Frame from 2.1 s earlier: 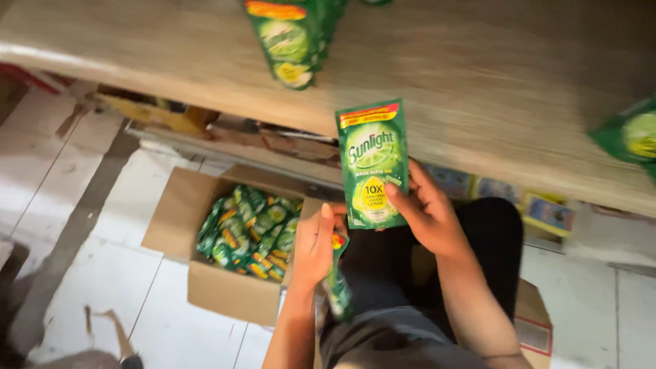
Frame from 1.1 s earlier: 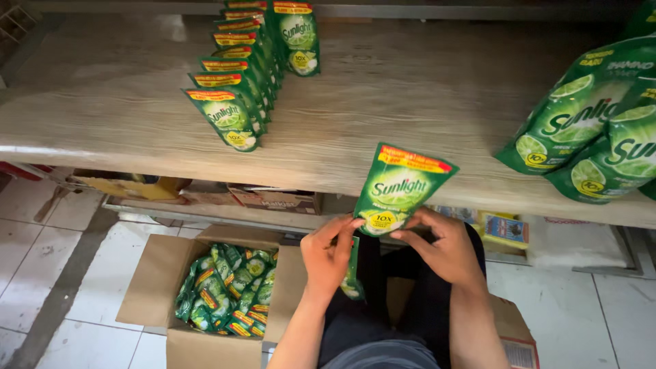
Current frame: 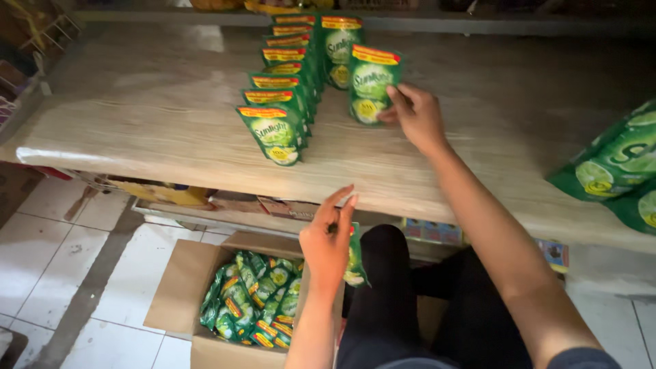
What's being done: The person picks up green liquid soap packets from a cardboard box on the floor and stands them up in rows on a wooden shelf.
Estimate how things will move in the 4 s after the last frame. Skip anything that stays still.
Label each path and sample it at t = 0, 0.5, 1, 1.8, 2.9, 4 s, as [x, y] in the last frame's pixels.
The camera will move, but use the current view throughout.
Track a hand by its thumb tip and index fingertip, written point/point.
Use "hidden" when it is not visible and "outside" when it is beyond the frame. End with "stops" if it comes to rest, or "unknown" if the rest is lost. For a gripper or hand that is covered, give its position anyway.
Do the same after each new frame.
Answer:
green Sunlight soap packet: [373, 84] [339, 57] [338, 56] [337, 60] [340, 52] [339, 60]
green Sunlight soap packet: [355, 256] [347, 251] [361, 254] [376, 264] [384, 271] [375, 280]
left hand: [353, 202]/[348, 187] [344, 203]/[342, 195] [364, 205]/[362, 195] [384, 214]/[383, 206] [396, 223]/[398, 214] [385, 227]/[384, 219]
right hand: [389, 90]/[385, 100] [352, 77]/[354, 82] [352, 87]/[355, 74] [363, 78]/[356, 70] [356, 73]/[360, 72] [361, 73]/[357, 67]

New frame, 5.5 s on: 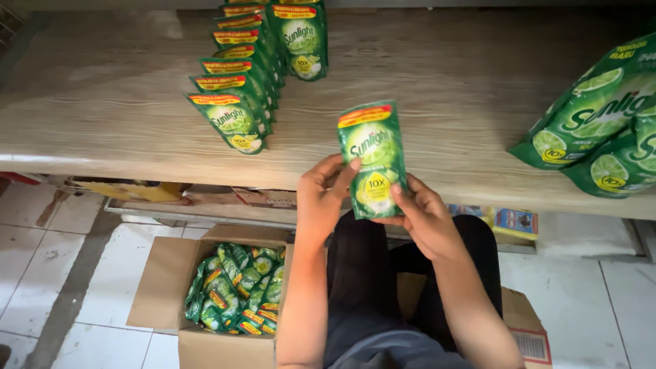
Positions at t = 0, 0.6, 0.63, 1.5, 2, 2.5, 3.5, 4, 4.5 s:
green Sunlight soap packet: [373, 161] [376, 150] [377, 148] [295, 54] [290, 52] stops
left hand: [357, 162]/[359, 156] [367, 200]/[365, 175] [366, 199]/[364, 174] [304, 127]/[301, 110] [311, 129]/[308, 112] [306, 128]/[303, 112] [258, 324]/[237, 313] [242, 292]/[229, 278] [254, 310]/[256, 290]
right hand: [398, 189]/[384, 176] [408, 182]/[398, 175] [408, 182]/[398, 176] [321, 69]/[321, 76] [317, 73]/[317, 73] [326, 78]/[334, 56] [294, 297]/[275, 288] [281, 288]/[269, 277] [283, 282]/[286, 279]

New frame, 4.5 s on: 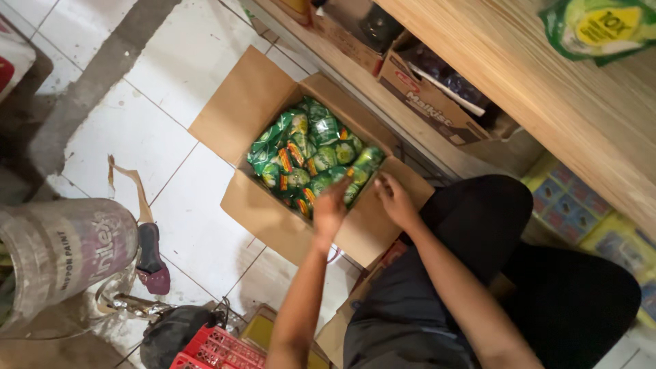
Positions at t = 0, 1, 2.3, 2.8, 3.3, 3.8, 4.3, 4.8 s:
green Sunlight soap packet: hidden [629, 288] outside outside outside [646, 197] outside outside
left hand: [337, 196]/[350, 179] [619, 238]/[630, 213] outside outside [654, 188]/[655, 148] [631, 189]/[634, 158] outside outside
right hand: [377, 184]/[377, 179] [624, 257]/[652, 237] outside outside outside outside outside outside

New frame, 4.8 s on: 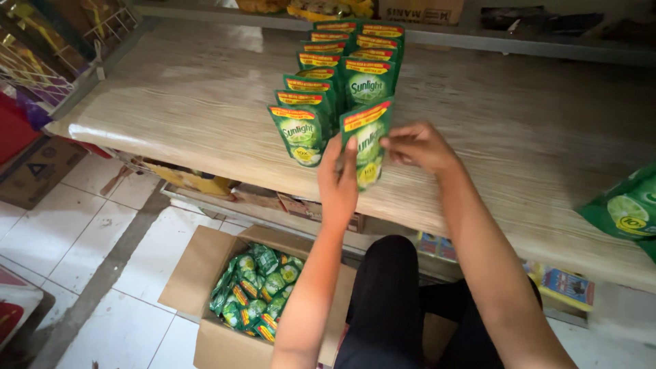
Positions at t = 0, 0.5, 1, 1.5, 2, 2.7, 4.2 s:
green Sunlight soap packet: [366, 144] [371, 103] [379, 99] [383, 107] [366, 107] [376, 119] [347, 128]
left hand: [353, 143]/[354, 132] [362, 160]/[352, 137] [365, 158]/[344, 138] [359, 159]/[355, 159] [356, 162]/[347, 149] [368, 164]/[352, 145] [340, 232]/[327, 207]
right hand: [384, 143]/[378, 143] [382, 125]/[384, 119] [393, 129]/[390, 128] [392, 142]/[393, 139] [390, 144]/[392, 142] [393, 130]/[389, 126] [382, 123]/[384, 122]

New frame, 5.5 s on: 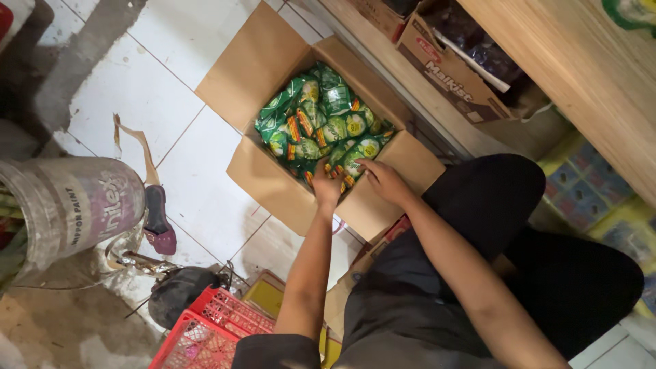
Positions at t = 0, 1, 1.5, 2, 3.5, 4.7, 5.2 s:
green Sunlight soap packet: hidden [451, 224] outside outside outside outside outside
green Sunlight soap packet: hidden hidden outside [604, 252] [588, 241] [577, 233] [605, 212]
green Sunlight soap packet: hidden hidden outside [625, 166] [595, 168] [582, 161] [585, 130]
left hand: [347, 169]/[328, 155] [435, 200]/[450, 181] outside [606, 246]/[615, 201] [584, 234]/[596, 193] [572, 225]/[580, 185] [600, 206]/[598, 164]
right hand: [367, 173]/[357, 160] [412, 219]/[412, 180] [636, 243]/[654, 197] outside outside outside outside

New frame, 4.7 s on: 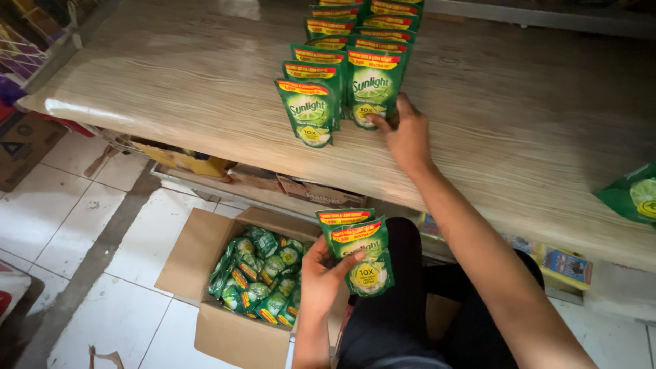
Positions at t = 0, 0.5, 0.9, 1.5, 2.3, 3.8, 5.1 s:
green Sunlight soap packet: [364, 257] [363, 239] [371, 238] [375, 247] [381, 115] [360, 108] [360, 108]
green Sunlight soap packet: [341, 220] [323, 208] [331, 219] [333, 224] [328, 240] [343, 212] [414, 142]
left hand: [362, 254]/[354, 232] [359, 238]/[348, 218] [353, 230]/[352, 221] [345, 231]/[349, 224] [320, 235]/[323, 225] [334, 208]/[338, 202] [363, 188]/[364, 178]
right hand: [368, 116]/[388, 104] [399, 169]/[406, 153] [388, 246]/[385, 240] [392, 245]/[382, 242] [394, 129]/[386, 128] [369, 216]/[367, 214] [407, 191]/[407, 180]

